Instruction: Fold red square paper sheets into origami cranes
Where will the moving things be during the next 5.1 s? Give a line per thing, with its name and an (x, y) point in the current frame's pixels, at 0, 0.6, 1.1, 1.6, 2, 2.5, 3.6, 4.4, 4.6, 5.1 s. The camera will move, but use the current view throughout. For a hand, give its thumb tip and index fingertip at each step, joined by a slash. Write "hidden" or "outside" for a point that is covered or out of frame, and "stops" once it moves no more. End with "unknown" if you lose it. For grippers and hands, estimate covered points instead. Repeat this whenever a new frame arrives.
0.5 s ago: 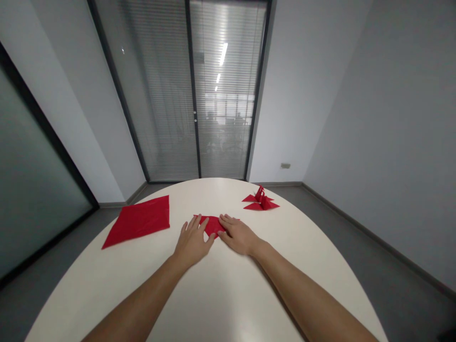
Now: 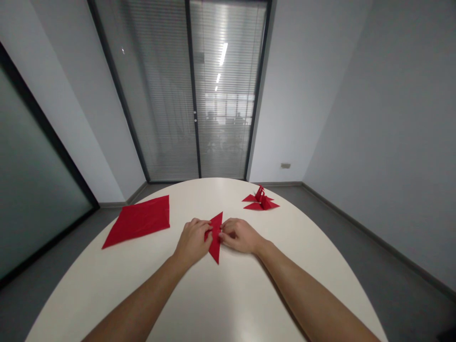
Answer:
red folded origami paper: (215, 235) (216, 232) (217, 229) (216, 225) (216, 224) (217, 224) (218, 225) stops
left hand: (209, 232)/(214, 229) (214, 235)/(216, 237) (217, 240)/(221, 235) (211, 236)/(216, 233) (211, 233)/(213, 232) (209, 228)/(211, 231) (211, 230)/(212, 231) (205, 220)/(206, 219) (201, 220)/(201, 216) (202, 224)/(201, 224)
right hand: (221, 235)/(226, 243) (227, 236)/(221, 238) (229, 231)/(218, 225) (226, 227)/(222, 227) (225, 224)/(223, 227) (226, 226)/(222, 223) (226, 226)/(224, 225) (230, 222)/(230, 198) (229, 222)/(228, 199) (229, 226)/(219, 222)

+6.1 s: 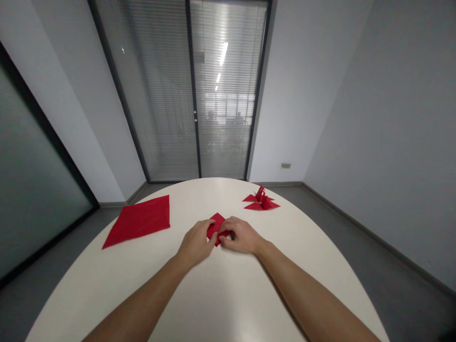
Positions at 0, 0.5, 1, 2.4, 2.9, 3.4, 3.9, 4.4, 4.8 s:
left hand: (214, 233)/(217, 223) (218, 240)/(226, 229) (213, 236)/(214, 221) (214, 235)/(220, 227) (217, 238)/(223, 231) (213, 234)/(215, 224) (214, 234)/(217, 232) (209, 229)/(213, 231) (209, 231)/(216, 225)
right hand: (223, 238)/(217, 235) (228, 230)/(218, 221) (223, 234)/(219, 217) (230, 228)/(223, 221) (226, 234)/(216, 223) (222, 241)/(218, 222) (223, 234)/(221, 229) (224, 227)/(225, 231) (227, 224)/(228, 227)

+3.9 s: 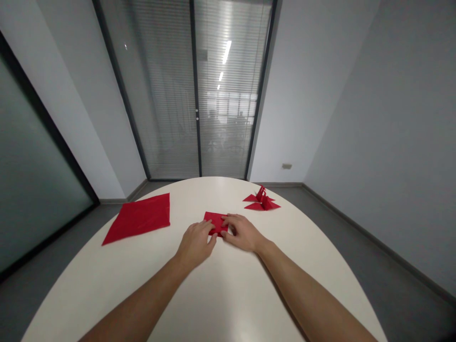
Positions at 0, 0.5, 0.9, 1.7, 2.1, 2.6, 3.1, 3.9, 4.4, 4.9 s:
right hand: (223, 233)/(222, 228) (224, 225)/(225, 230) (227, 223)/(228, 226) (227, 225)/(222, 220) (222, 235)/(223, 220) (221, 238)/(220, 219) (223, 231)/(223, 217) (225, 229)/(224, 220) (225, 230)/(224, 226) (227, 226)/(223, 226)

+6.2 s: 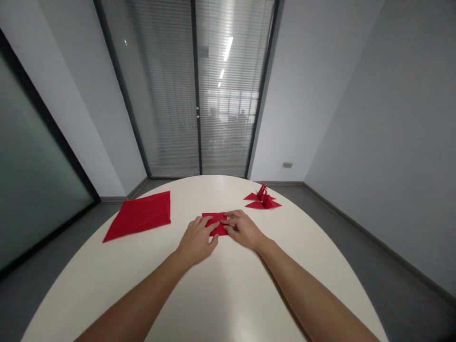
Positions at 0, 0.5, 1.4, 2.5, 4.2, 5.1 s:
left hand: (215, 235)/(220, 223) (215, 232)/(217, 221) (215, 228)/(218, 227) (209, 228)/(214, 220) (214, 230)/(216, 230) (215, 236)/(216, 227)

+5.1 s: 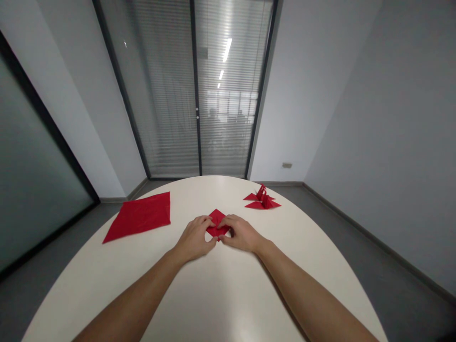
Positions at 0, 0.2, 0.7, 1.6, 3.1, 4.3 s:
red folded origami paper: (217, 224) (217, 224) (219, 225) (219, 227) (223, 231) (220, 234)
left hand: (214, 236)/(216, 228) (214, 238)/(216, 227) (214, 235)/(218, 228) (216, 232)/(218, 216) (214, 228)/(212, 232) (208, 224)/(208, 228)
right hand: (221, 238)/(218, 230) (220, 242)/(216, 227) (222, 236)/(218, 220) (222, 231)/(219, 211) (231, 223)/(225, 222) (228, 222)/(227, 218)

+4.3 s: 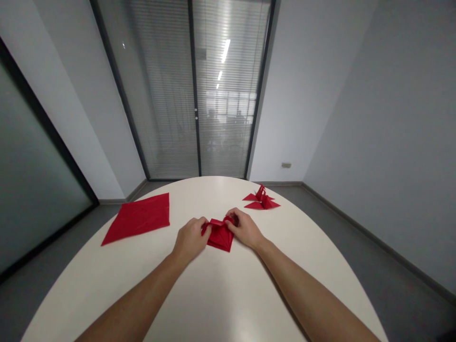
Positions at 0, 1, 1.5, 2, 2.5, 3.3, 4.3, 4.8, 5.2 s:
red folded origami paper: (219, 235) (222, 234) (220, 233) (219, 234) (219, 236) (220, 239) (220, 235) (221, 230) (216, 222)
left hand: (207, 225)/(207, 229) (210, 225)/(207, 233) (208, 222)/(205, 231) (207, 226)/(208, 219) (208, 226)/(209, 214) (213, 233)/(219, 226) (215, 235)/(222, 227) (216, 238)/(222, 232) (213, 234)/(216, 223)
right hand: (228, 223)/(226, 218) (227, 226)/(225, 219) (226, 232)/(222, 219) (224, 232)/(220, 223) (219, 240)/(220, 229) (223, 237)/(217, 225) (224, 232)/(219, 219) (224, 227)/(223, 226) (219, 238)/(214, 228)

